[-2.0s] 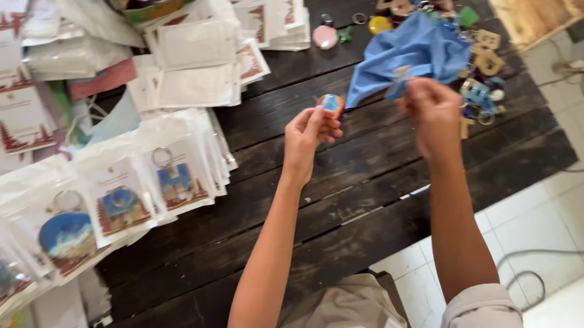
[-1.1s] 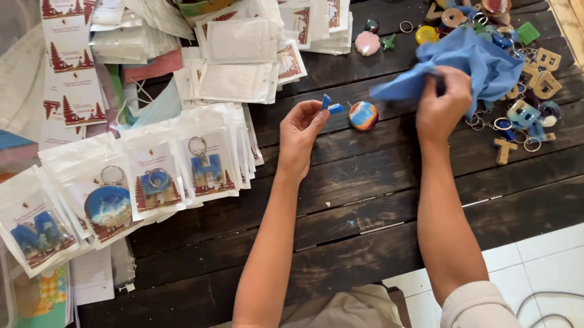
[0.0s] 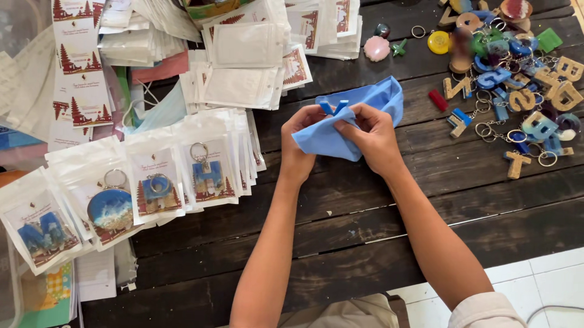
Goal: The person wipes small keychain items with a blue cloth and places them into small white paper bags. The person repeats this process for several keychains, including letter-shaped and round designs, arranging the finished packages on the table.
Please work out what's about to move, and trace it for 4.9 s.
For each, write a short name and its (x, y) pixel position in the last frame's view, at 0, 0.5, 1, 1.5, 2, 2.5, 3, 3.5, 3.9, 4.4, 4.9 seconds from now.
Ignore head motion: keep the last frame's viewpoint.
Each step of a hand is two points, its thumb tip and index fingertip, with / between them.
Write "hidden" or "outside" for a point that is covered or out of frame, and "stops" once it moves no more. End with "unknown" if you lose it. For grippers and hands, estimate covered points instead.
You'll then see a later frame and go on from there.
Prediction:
left hand: (335, 120)/(332, 108) (336, 128)/(335, 108) (337, 130)/(339, 108) (338, 130)/(338, 107) (337, 128)/(336, 110) (341, 122)/(342, 107) (337, 125)/(340, 105) (344, 130)/(347, 118) (335, 137)/(337, 129) (342, 133)/(342, 118) (330, 124)/(333, 102)
right hand: (335, 123)/(342, 121) (339, 117)/(345, 121) (346, 116)/(351, 120) (349, 113)/(352, 117) (348, 114)/(351, 120) (341, 129)/(348, 123) (341, 122)/(348, 121) (344, 108)/(353, 124) (342, 112)/(356, 123) (346, 107)/(356, 123) (342, 113)/(348, 119)

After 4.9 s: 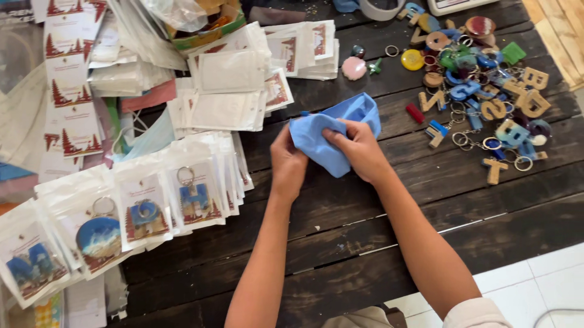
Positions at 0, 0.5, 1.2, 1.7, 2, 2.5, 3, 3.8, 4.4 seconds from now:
blue cloth: (334, 133) (441, 95) stops
blue resin letter Y: hidden (307, 122) (324, 126) (341, 119) (345, 121) (352, 123) (334, 136) (330, 145) (336, 141)
small white printed pouch: (226, 111) (226, 111) (226, 111) (226, 111) (226, 111) (240, 87) (305, 160) (300, 161) (297, 166)
left hand: (312, 141)/(313, 121) (310, 133)/(307, 120) (327, 142)/(319, 122) (316, 136)/(311, 122) (294, 127)/(295, 120) (244, 113)/(243, 114) (286, 137)/(285, 135) (265, 138)/(303, 119) (282, 147)/(313, 127)
right hand: (322, 131)/(328, 136) (499, 93)/(497, 90) (322, 130)/(325, 109) (337, 116)/(339, 111) (343, 115)/(345, 112) (348, 117)/(351, 113) (336, 129)/(330, 117) (323, 135)/(315, 139) (339, 122)/(323, 125)

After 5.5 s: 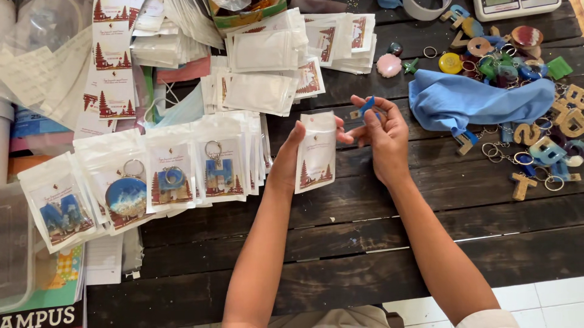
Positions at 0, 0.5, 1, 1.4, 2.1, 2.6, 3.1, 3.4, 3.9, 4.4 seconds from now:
blue resin letter Y: (364, 108) (362, 122) (347, 140) (342, 154) (339, 152) (337, 155) (337, 156) (338, 155) (341, 159) (333, 161)
small white printed pouch: (316, 152) (329, 166) (328, 167) (325, 166) (324, 159) (322, 161) (323, 161) (324, 161) (325, 163) (324, 158)
left hand: (296, 123)/(343, 119) (337, 143)/(361, 146) (340, 139)/(360, 148) (340, 137)/(358, 147) (332, 119)/(362, 144) (332, 118)/(362, 145) (335, 117)/(363, 144) (339, 118)/(362, 147) (342, 120)/(366, 145) (332, 116)/(359, 141)
right hand: (368, 112)/(369, 98) (371, 118)/(370, 110) (356, 135)/(354, 130) (354, 133)/(347, 144) (365, 122)/(347, 146) (365, 123)/(350, 145) (359, 128)/(346, 145) (360, 128)/(335, 142) (355, 133)/(339, 148) (361, 127)/(351, 149)

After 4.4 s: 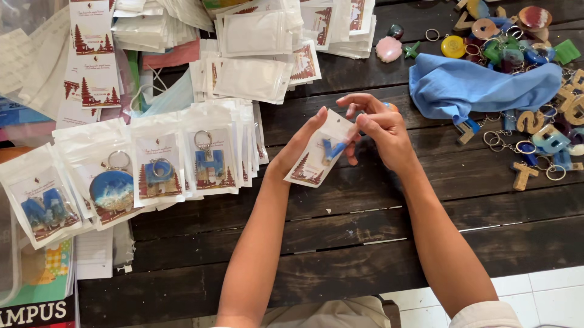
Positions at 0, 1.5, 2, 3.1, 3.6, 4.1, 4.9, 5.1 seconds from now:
blue resin letter Y: (330, 151) (327, 155) (333, 145) (327, 138) (337, 121) (338, 118) (286, 143) (285, 144)
small white printed pouch: (320, 149) (323, 142) (330, 132) (322, 126) (333, 108) (335, 106) (283, 135) (282, 135)
left hand: (329, 104)/(357, 131) (318, 95)/(349, 114) (331, 109)/(334, 108) (294, 96)/(328, 98) (276, 96)/(308, 89) (367, 231)/(379, 240) (373, 240)/(389, 247) (373, 241)/(390, 247)
right hand: (360, 116)/(349, 139) (347, 124)/(339, 98) (337, 119)/(336, 105) (347, 108)/(340, 108) (352, 114)/(349, 119) (358, 106)/(357, 109) (295, 136)/(305, 144) (296, 137)/(302, 144)

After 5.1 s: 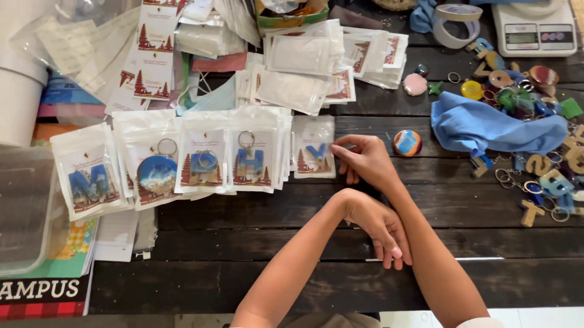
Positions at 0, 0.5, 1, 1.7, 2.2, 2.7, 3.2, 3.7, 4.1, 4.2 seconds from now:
blue cloth: (493, 126) (486, 128) outside (517, 251) (517, 251) (517, 251) (402, 188) (401, 181) (405, 182) (406, 184)
blue and tan resin letter: (481, 165) (481, 165) (481, 165) (481, 165) (465, 161) (382, 146) (377, 145) hidden hidden hidden
left hand: (395, 256)/(407, 265) (399, 258)/(408, 261) (404, 256)/(410, 261) (412, 251)/(412, 259) (417, 214)/(424, 221) (387, 154)/(390, 145) (384, 152)/(385, 141) (381, 159)/(391, 147) (370, 169)/(381, 162) (371, 170)/(386, 160)
right hand: (330, 149)/(334, 157) (456, 135)/(474, 108) outside (473, 173)/(488, 165) (450, 174)/(475, 160) (385, 173)/(391, 144) (391, 156)/(399, 151) (383, 150)/(393, 147) (380, 153)/(393, 153) (381, 155)/(393, 155)

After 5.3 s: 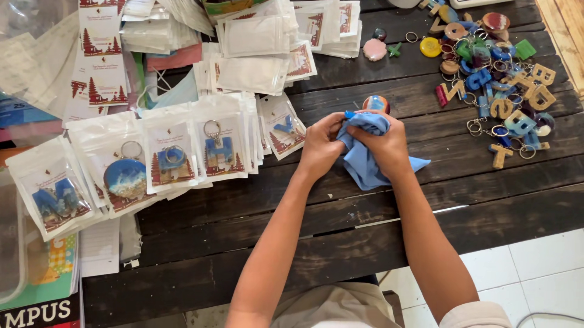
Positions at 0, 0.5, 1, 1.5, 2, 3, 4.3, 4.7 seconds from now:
blue cloth: (368, 150) (369, 153) (374, 151) (373, 156) (373, 157) (433, 117) stops
blue and tan resin letter: (349, 117) (352, 119) (352, 118) (352, 119) (350, 120) (367, 158) (384, 164) (386, 123)
small white printed pouch: (253, 74) (253, 74) (253, 74) (253, 74) (253, 74) (253, 74) (282, 62) (343, 129)
left hand: (343, 141)/(357, 118) (348, 141)/(357, 118) (356, 136)/(356, 116) (350, 124)/(354, 117) (348, 124)/(353, 120) (361, 156)/(364, 142) (288, 27)/(282, 35) (319, 101)/(324, 105)
right hand: (344, 130)/(355, 112) (348, 132)/(359, 123) (356, 118)/(364, 121) (347, 134)/(359, 122) (345, 137)/(356, 125) (360, 165)/(357, 140) (384, 167)/(383, 177) (389, 120)/(382, 127)

